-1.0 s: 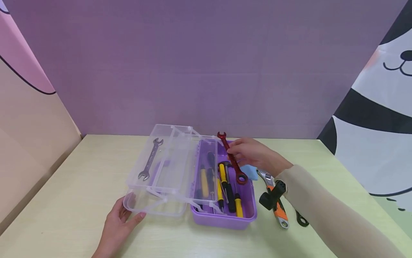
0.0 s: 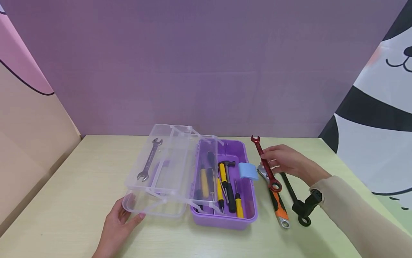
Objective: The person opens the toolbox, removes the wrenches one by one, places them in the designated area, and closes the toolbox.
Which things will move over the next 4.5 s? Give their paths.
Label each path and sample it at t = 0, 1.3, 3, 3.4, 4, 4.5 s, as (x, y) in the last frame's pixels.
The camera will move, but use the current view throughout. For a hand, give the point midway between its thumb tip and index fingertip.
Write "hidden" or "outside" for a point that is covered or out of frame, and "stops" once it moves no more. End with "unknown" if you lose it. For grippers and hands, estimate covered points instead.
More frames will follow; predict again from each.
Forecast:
red combination wrench: (266, 164) (299, 179) hidden hidden (305, 193) (306, 194)
right hand: (265, 157) (295, 170) unknown

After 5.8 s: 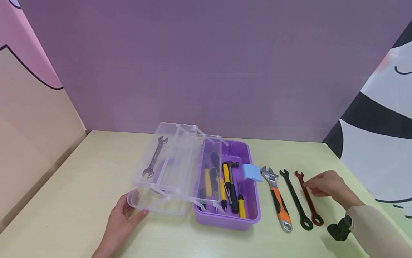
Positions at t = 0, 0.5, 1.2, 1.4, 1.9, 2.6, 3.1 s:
right hand: (310, 182) (307, 175) (297, 165) (292, 162) (277, 157) (259, 150) (246, 147)

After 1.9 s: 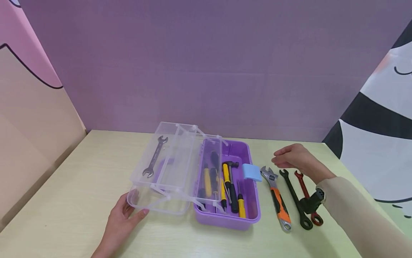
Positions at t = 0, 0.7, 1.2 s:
right hand: (277, 157) (259, 150) (246, 147)

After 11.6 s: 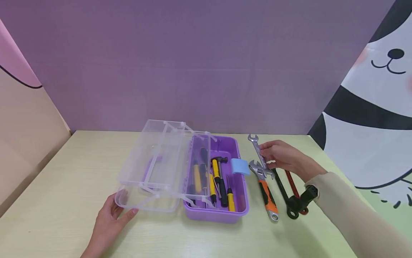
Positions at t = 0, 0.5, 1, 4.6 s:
silver open-end wrench: (261, 156) (276, 160) (291, 167) (306, 188)
right hand: (263, 151) (278, 154) (291, 162) (305, 175)

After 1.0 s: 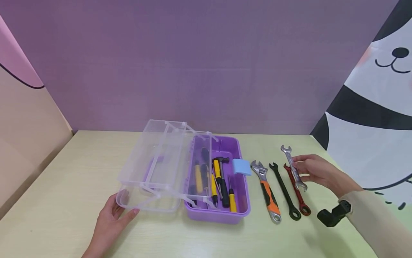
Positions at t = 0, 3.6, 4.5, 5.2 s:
silver open-end wrench: (294, 168) (309, 188) stops
right hand: (293, 162) (307, 176) (281, 171) (261, 163)

